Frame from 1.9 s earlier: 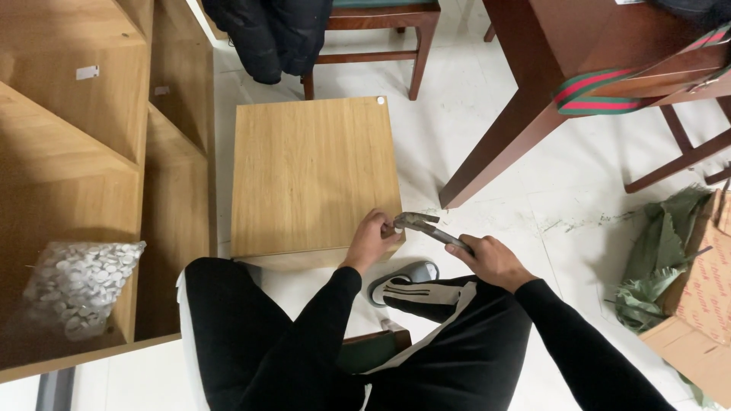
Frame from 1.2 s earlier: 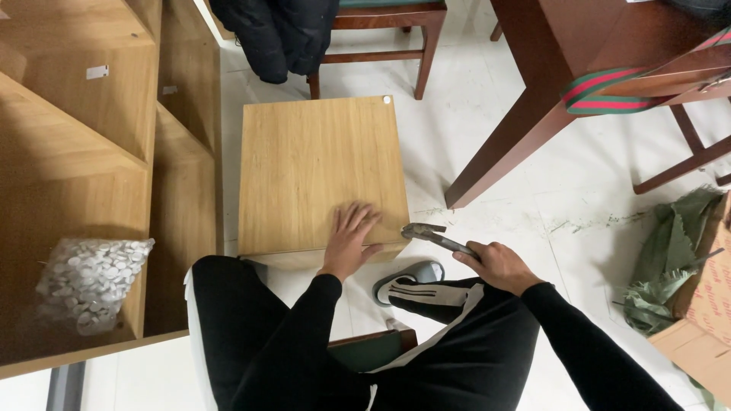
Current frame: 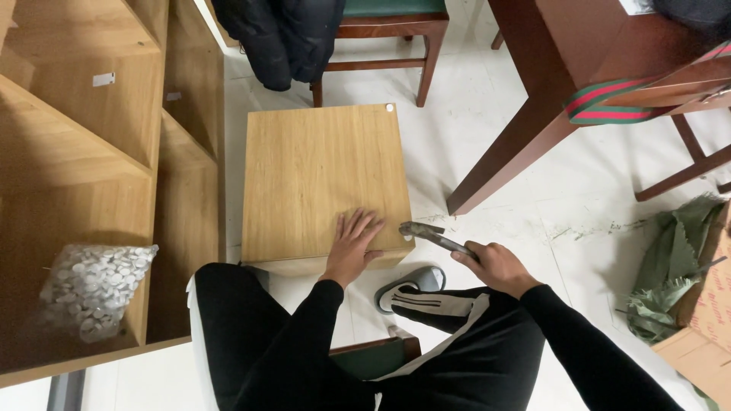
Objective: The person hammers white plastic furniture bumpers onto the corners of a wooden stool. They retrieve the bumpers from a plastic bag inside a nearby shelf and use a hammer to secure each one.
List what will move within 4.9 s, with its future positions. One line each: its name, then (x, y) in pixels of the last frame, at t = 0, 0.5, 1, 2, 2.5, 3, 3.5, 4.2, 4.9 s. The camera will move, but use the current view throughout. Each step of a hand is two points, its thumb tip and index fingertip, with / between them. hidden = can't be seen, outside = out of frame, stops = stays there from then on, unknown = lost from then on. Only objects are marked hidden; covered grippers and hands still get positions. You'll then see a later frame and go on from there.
claw hammer: (452, 245) (459, 244) (458, 238) (458, 249) (456, 236) (459, 245) (456, 240) (464, 198) (388, 203)
left hand: (385, 253)/(386, 221) (385, 253)/(386, 221) (385, 252)/(386, 222) (385, 251)/(386, 220) (384, 251)/(386, 221) (385, 252)/(386, 221) (386, 252)/(386, 221) (399, 248)/(391, 214) (352, 227)/(344, 203)
right hand: (454, 255)/(470, 264) (460, 255)/(475, 263) (456, 243)/(474, 255) (455, 255)/(470, 264) (457, 244)/(472, 260) (452, 251)/(471, 259) (453, 248)/(471, 260) (465, 208)/(474, 234) (379, 189)/(385, 215)

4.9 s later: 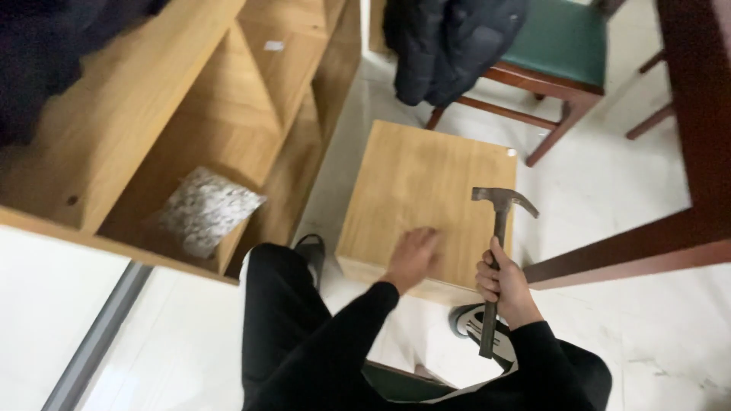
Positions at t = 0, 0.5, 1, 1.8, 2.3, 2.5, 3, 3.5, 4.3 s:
claw hammer: (497, 251) (430, 235) (434, 243) (426, 228) (434, 190) (430, 174) (427, 161) (425, 150) (443, 149)
white plastic bumper: hidden hidden hidden (283, 159) (377, 136) (377, 131) (382, 118) stops
left hand: (440, 256)/(442, 231) (207, 227)/(203, 228) (210, 247)/(208, 233) (284, 162)/(286, 155) (383, 137)/(380, 131) (387, 136)/(381, 128) (384, 122)/(383, 113) stops
right hand: (494, 235)/(489, 261) (425, 228)/(425, 249) (424, 235)/(428, 257) (421, 213)/(421, 235) (425, 177)/(427, 198) (422, 162)/(423, 183) (418, 151)/(420, 172) (418, 139)/(416, 158) (438, 140)/(433, 156)

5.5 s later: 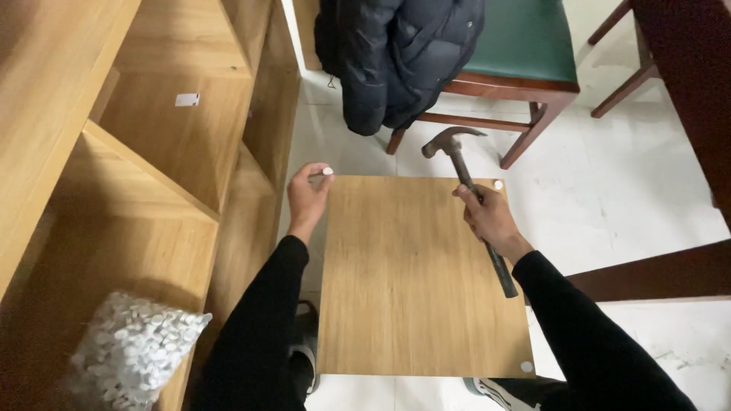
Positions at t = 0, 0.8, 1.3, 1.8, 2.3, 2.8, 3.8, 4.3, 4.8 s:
claw hammer: (473, 198) (389, 213) (386, 208) (384, 211) (388, 203) (389, 204) (383, 209) (381, 208) (379, 198)
white plastic bumper: (328, 171) (340, 181) (339, 181) (337, 179) (334, 177) (334, 176) hidden hidden (335, 180)
left hand: (332, 176)/(327, 165) (344, 183)/(338, 177) stops
right hand: (460, 185)/(459, 202) (378, 205)/(381, 220) (373, 203)/(377, 218) (372, 206)/(377, 220) (377, 193)/(379, 210) (378, 195)/(379, 211) (372, 204)/(376, 220) (369, 205)/(377, 220) (369, 199)/(378, 216)

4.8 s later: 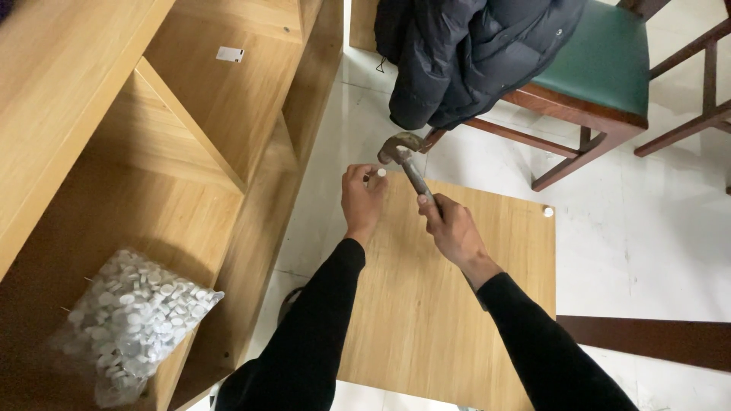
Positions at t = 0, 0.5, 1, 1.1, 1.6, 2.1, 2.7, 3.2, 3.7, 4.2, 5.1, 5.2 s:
claw hammer: (429, 202) (427, 203) (428, 199) (425, 206) (427, 202) (426, 198) (415, 205) (418, 189) (434, 229) (434, 319) (435, 328) (442, 335)
left hand: (384, 179)/(379, 170) (386, 180)/(380, 170) (385, 178)/(379, 170) (386, 180)/(379, 171) (386, 185)/(374, 171) (394, 222)/(361, 215) (393, 221)/(362, 217) (393, 220)/(362, 214) (348, 275)/(335, 270) (140, 350)/(135, 342) (141, 313)/(146, 312) (138, 326)/(139, 324)
right hand: (420, 201)/(422, 220) (419, 200)/(423, 221) (424, 202)/(427, 221) (418, 203)/(425, 223) (419, 206)/(425, 228) (424, 203)/(429, 222) (410, 206)/(426, 224) (409, 195)/(427, 213) (421, 222)/(432, 245) (419, 302)/(424, 325) (415, 310)/(421, 329) (420, 314)/(432, 341)

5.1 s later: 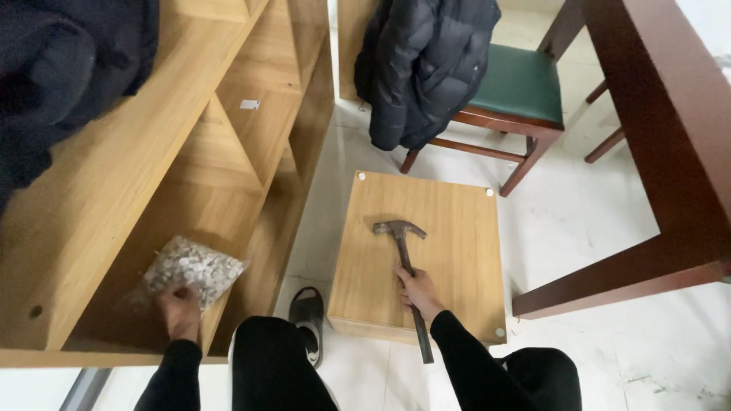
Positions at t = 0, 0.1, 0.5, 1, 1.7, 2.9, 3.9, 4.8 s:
claw hammer: (409, 275) (412, 275) (410, 275) (410, 289) (411, 289) (385, 324) (382, 326) (390, 317)
white plastic bumper: hidden hidden (283, 283) (336, 300) (333, 301) (338, 302) stops
left hand: (191, 281)/(193, 282) (189, 288)/(189, 289) (285, 287)/(273, 291) (346, 307)/(340, 295) (336, 308)/(334, 295) (343, 309)/(338, 296) stops
right hand: (392, 262)/(399, 279) (394, 262)/(406, 281) (399, 264)/(399, 281) (402, 278)/(399, 297) (403, 278)/(400, 297) (386, 333)/(395, 343) (378, 335)/(387, 346) (394, 328)/(395, 342)

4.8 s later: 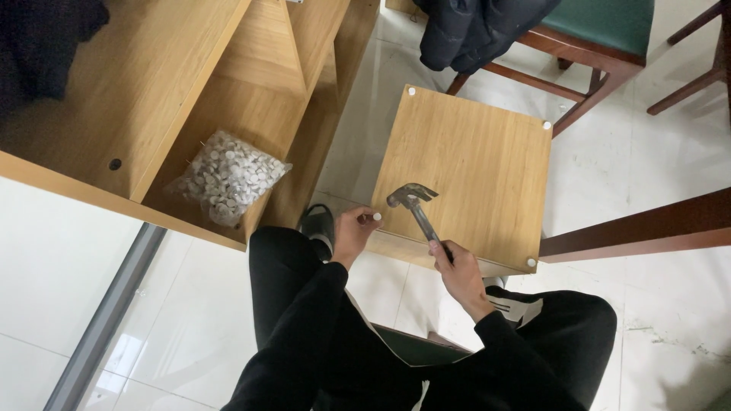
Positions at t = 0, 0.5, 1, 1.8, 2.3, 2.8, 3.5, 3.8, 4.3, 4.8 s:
claw hammer: (429, 233) (419, 243) (418, 242) (419, 238) (417, 241) (416, 236) (419, 238) (419, 241) (422, 235) (417, 238)
right hand: (432, 243)/(430, 257) (418, 250)/(423, 264) stops

